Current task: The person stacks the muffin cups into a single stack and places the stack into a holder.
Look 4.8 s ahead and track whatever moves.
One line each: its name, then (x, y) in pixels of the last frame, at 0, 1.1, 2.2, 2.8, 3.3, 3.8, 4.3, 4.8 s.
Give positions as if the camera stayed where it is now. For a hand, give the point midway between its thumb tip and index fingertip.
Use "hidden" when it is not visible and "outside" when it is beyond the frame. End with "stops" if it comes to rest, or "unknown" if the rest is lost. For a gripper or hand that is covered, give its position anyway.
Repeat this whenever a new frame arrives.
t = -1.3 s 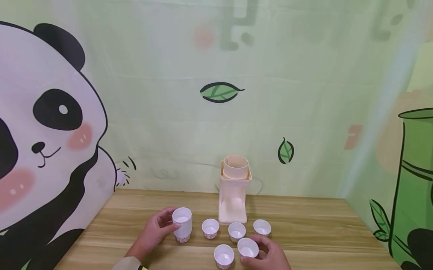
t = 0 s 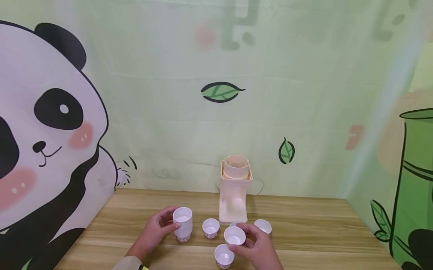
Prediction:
white patterned muffin cup: (235, 237) (226, 227) (210, 212) (202, 206) (192, 206) (185, 206) (182, 208) (182, 213)
right hand: (229, 228) (221, 217) (208, 203) (200, 200) (191, 198) (185, 199) (183, 201) (183, 204)

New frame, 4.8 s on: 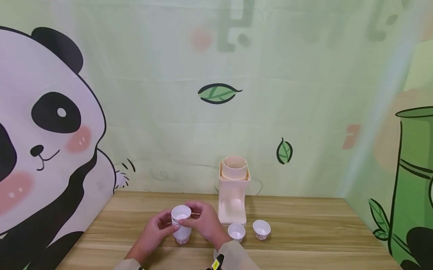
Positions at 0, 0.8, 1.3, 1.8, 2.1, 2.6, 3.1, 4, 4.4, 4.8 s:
white patterned muffin cup: (216, 255) (216, 255) (216, 255) (216, 255) (216, 255) (216, 255) (216, 255) (216, 255) (216, 255) (225, 254)
right hand: (182, 206) (182, 207) (182, 208) (181, 209) (181, 209) (183, 209) (200, 207) (222, 232) (222, 241) (220, 244)

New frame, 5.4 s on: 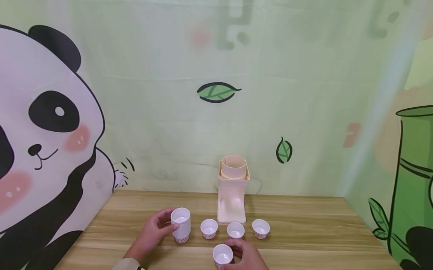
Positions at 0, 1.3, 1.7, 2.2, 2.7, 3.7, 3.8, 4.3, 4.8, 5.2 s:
white patterned muffin cup: (223, 256) (219, 250) (214, 244) (206, 236) (201, 227) (190, 212) (189, 211) (184, 209) (181, 210) (181, 213)
right hand: (219, 245) (216, 239) (211, 234) (204, 226) (199, 218) (190, 204) (189, 203) (185, 201) (182, 202) (181, 204)

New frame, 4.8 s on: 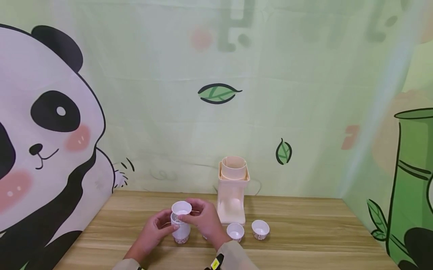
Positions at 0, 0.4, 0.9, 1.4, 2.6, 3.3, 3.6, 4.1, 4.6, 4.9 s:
right hand: (182, 203) (181, 204) (181, 207) (181, 207) (182, 208) (184, 208) (190, 209) (205, 211) (225, 213) (234, 214)

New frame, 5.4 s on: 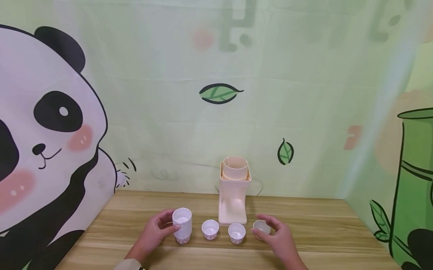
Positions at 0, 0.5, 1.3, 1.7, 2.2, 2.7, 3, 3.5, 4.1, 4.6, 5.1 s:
white patterned muffin cup: (261, 229) (261, 229) (262, 230) (262, 230) (260, 230) (257, 230) (253, 231) (247, 231) (237, 228) (225, 224) (212, 220)
right hand: (249, 216) (254, 217) (254, 220) (255, 221) (253, 222) (250, 221) (247, 222) (241, 221) (232, 219) (222, 215) (210, 212)

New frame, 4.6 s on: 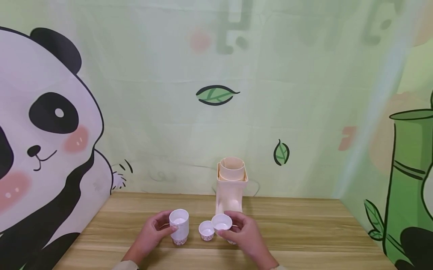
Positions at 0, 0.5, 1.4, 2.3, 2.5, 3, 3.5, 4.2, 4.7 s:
white patterned muffin cup: (222, 224) (209, 221) (190, 213) (180, 210) (179, 211) (178, 214) stops
right hand: (219, 215) (207, 212) (190, 205) (180, 203) (180, 203) (180, 206) stops

